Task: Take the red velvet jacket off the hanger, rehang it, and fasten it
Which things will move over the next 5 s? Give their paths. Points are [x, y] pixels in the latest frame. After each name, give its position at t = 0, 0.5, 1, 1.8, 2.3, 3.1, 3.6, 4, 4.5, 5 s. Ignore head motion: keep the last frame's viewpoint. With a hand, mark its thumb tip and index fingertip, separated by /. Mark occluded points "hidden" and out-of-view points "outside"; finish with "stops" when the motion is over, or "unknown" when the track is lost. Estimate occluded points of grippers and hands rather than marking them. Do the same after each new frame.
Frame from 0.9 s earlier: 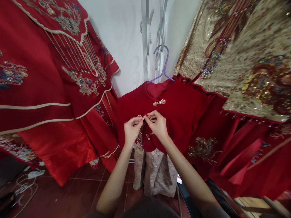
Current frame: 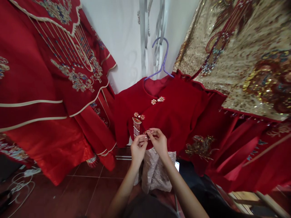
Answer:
left hand: [147, 140]/[146, 136] [147, 137]/[145, 135] [147, 138]/[146, 135] [142, 137]/[141, 134] [149, 138]/[148, 136] [148, 135]/[145, 134] [141, 117]/[142, 115] [144, 114]/[146, 116] [159, 101]/[161, 100] [162, 104]/[161, 105]
right hand: [149, 132]/[150, 130] [150, 136]/[150, 134] [149, 135]/[149, 133] [169, 131]/[170, 131] [152, 136]/[153, 132] [152, 138]/[155, 138] [156, 143]/[158, 141] [156, 142]/[158, 141] [168, 145]/[170, 144] [170, 133]/[168, 131]

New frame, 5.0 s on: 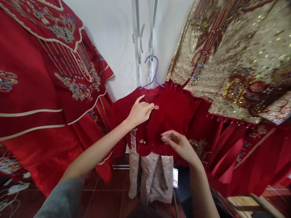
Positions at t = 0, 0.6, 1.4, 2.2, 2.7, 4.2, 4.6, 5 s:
red velvet jacket: [154, 123] [155, 114] [145, 107] [106, 131] [109, 132] [108, 137] [110, 149] [125, 153]
pale pink sleeveless dress: [151, 176] [151, 176] [151, 176] [153, 150] [153, 150] [152, 151] [153, 166] [160, 165]
left hand: [155, 111]/[155, 111] [128, 106]/[124, 95] [119, 96]/[116, 100] [109, 107]/[109, 107] [125, 100]/[126, 99] [112, 102]/[109, 104] [127, 119]/[124, 120] [140, 118]/[143, 112]
right hand: [164, 137]/[162, 136] [162, 110]/[176, 100] [179, 108]/[185, 105] [180, 99]/[182, 99] [188, 101]/[187, 102] [197, 102]/[196, 103] [202, 126]/[207, 130] unknown

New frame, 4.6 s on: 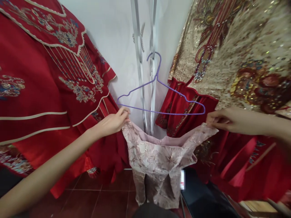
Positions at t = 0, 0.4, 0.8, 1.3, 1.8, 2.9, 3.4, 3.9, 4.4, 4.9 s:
red velvet jacket: [114, 150] [129, 154] [124, 153] [125, 152] [126, 153] [112, 147] [112, 143] [119, 137] [114, 130] [134, 105]
pale pink sleeveless dress: [157, 167] [165, 167] [167, 166] [166, 166] [167, 166] [162, 157] [162, 156] [163, 155] [163, 155] [159, 156]
left hand: [129, 120]/[127, 121] [143, 118]/[146, 112] [137, 118]/[134, 120] [137, 117]/[134, 119] [138, 117]/[135, 118] [115, 110]/[114, 113] [116, 104]/[116, 106] [125, 105]/[127, 99] [124, 96]/[125, 95] [141, 87]/[141, 88]

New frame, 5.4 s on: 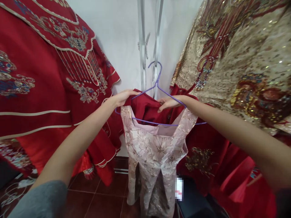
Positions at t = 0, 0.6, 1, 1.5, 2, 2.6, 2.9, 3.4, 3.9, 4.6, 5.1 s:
red velvet jacket: [148, 110] [153, 111] [155, 111] [157, 110] [168, 109] [160, 110] [155, 115] [154, 112] [162, 114] [158, 122] [161, 124]
left hand: [141, 95]/[142, 95] [142, 95]/[144, 95] [142, 95]/[144, 97] [143, 96]/[145, 99] [136, 89]/[136, 91] [124, 92]/[123, 91] [116, 105]/[117, 104] [123, 116]/[121, 109] [135, 107]/[135, 103] [135, 110]/[132, 109] [142, 112]/[138, 111]
right hand: [158, 111]/[154, 110] [174, 116]/[177, 112] [187, 106]/[184, 99] [199, 106]/[199, 103] [209, 92]/[203, 92] [194, 116]/[197, 116] [186, 110]/[188, 112] [181, 115]/[184, 113] [194, 114]/[197, 115] [167, 120]/[173, 124] [164, 116]/[167, 114]

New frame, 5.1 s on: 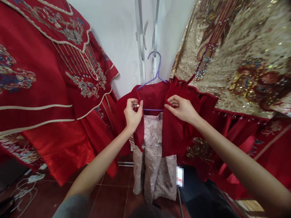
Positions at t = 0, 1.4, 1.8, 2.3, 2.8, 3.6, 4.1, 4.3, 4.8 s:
red velvet jacket: [161, 114] [156, 119] stops
left hand: [143, 103]/[139, 102] [156, 112]/[154, 112] [155, 113]/[154, 113] [157, 111]/[156, 113] [155, 114]/[157, 113] [137, 125]/[144, 123] [144, 128]/[141, 126] [142, 126]/[137, 122] [142, 125]/[139, 120]
right hand: [164, 106]/[167, 103] [158, 110]/[158, 108] [158, 110]/[159, 108] [160, 110]/[160, 106] [163, 128]/[167, 119] [144, 137]/[144, 125] [145, 126]/[147, 123] [146, 125]/[146, 123] [147, 123]/[144, 121]

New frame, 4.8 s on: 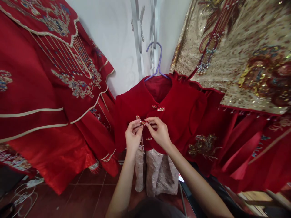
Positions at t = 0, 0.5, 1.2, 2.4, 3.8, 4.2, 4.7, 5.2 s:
left hand: [143, 126]/[140, 121] [142, 124]/[140, 121] [143, 137]/[143, 135] [159, 146]/[152, 134] [152, 142]/[151, 138] [150, 140]/[150, 137] [149, 145]/[149, 138] [149, 144]/[149, 136]
right hand: [148, 124]/[145, 121] [145, 121]/[143, 120] [153, 133]/[152, 130] [164, 138]/[166, 137] [154, 139]/[154, 136] [155, 136]/[155, 135] [162, 139]/[160, 137] [155, 140]/[155, 137]

